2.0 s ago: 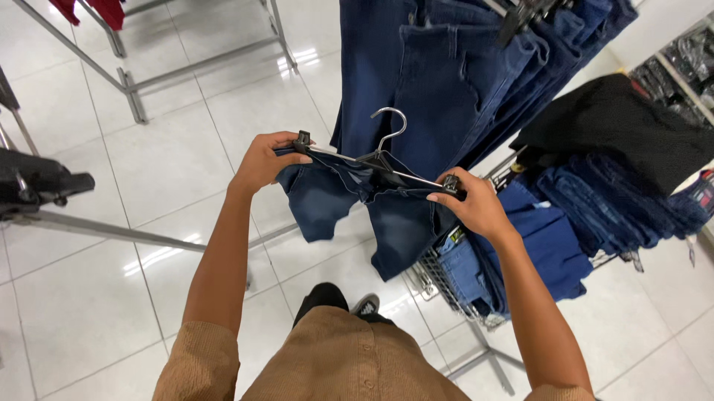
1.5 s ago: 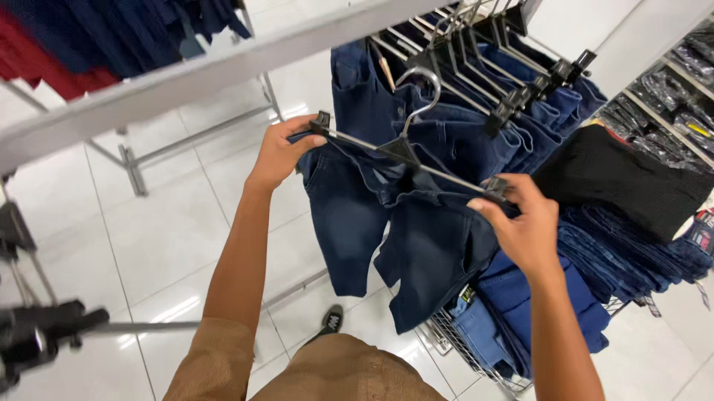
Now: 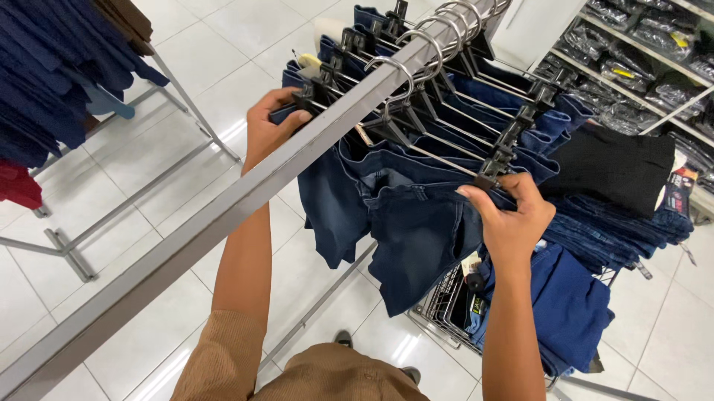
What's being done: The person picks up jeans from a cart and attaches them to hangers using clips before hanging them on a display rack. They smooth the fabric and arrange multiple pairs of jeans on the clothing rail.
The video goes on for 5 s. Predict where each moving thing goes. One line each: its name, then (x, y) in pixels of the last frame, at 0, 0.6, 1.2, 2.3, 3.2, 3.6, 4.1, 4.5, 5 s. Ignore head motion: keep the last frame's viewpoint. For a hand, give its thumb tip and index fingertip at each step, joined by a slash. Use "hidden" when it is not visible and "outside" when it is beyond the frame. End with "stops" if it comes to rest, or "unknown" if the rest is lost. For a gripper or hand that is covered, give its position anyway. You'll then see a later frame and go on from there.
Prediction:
dark blue faded jeans on a clip hanger: (382, 200) (376, 195) (373, 203) (368, 218) (362, 196) (377, 206) (389, 228) (397, 242) (394, 235)
left hand: (307, 113)/(299, 92) (280, 146)/(264, 128) (292, 172)/(274, 156) (364, 250)/(350, 238) (362, 261)/(360, 265) (371, 275)/(364, 280) (368, 291)/(367, 294) (371, 285)/(369, 293) (364, 302)/(367, 299)
right hand: (469, 185)/(496, 185) (468, 217)/(494, 208) (455, 238)/(463, 239) (447, 255)/(444, 258) (419, 272)/(421, 287) (409, 282)/(407, 287) (391, 296)/(391, 308) (398, 288)/(395, 296) (381, 305)/(382, 317)

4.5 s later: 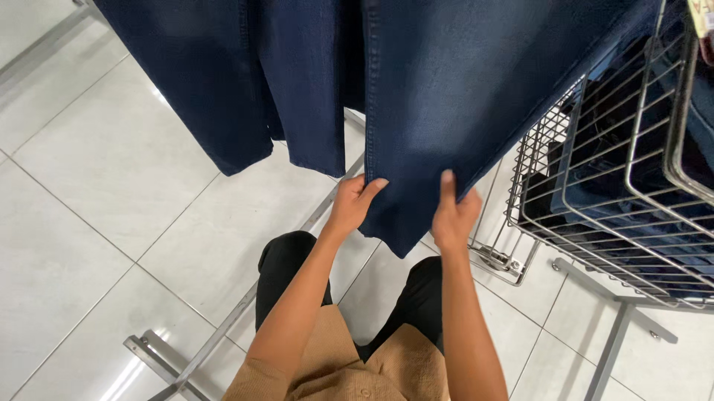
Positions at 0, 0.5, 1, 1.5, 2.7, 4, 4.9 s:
dark blue faded jeans on a clip hanger: (430, 78) (422, 68) (408, 92) (421, 92) outside outside outside
left hand: (380, 185)/(378, 201) (370, 218)/(374, 213) (353, 205)/(362, 210) (379, 224)/(371, 208) (296, 161)/(290, 152) outside/(172, 10) (279, 187)/(274, 190)
right hand: (438, 179)/(433, 196) (396, 229)/(399, 249) (393, 231)/(394, 248) (394, 220)/(397, 226) (345, 255)/(351, 251) outside (298, 195)/(314, 201)

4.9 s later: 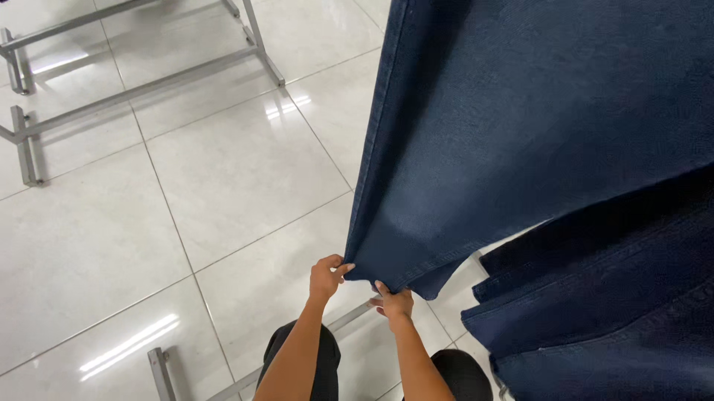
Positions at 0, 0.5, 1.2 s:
dark blue faded jeans on a clip hanger: (547, 123) (588, 97) (645, 8)
left hand: (352, 263)/(346, 263) (347, 267)/(333, 233) (597, 116)/(588, 32)
right hand: (369, 279)/(381, 291) (377, 311)/(381, 306) (675, 214)/outside

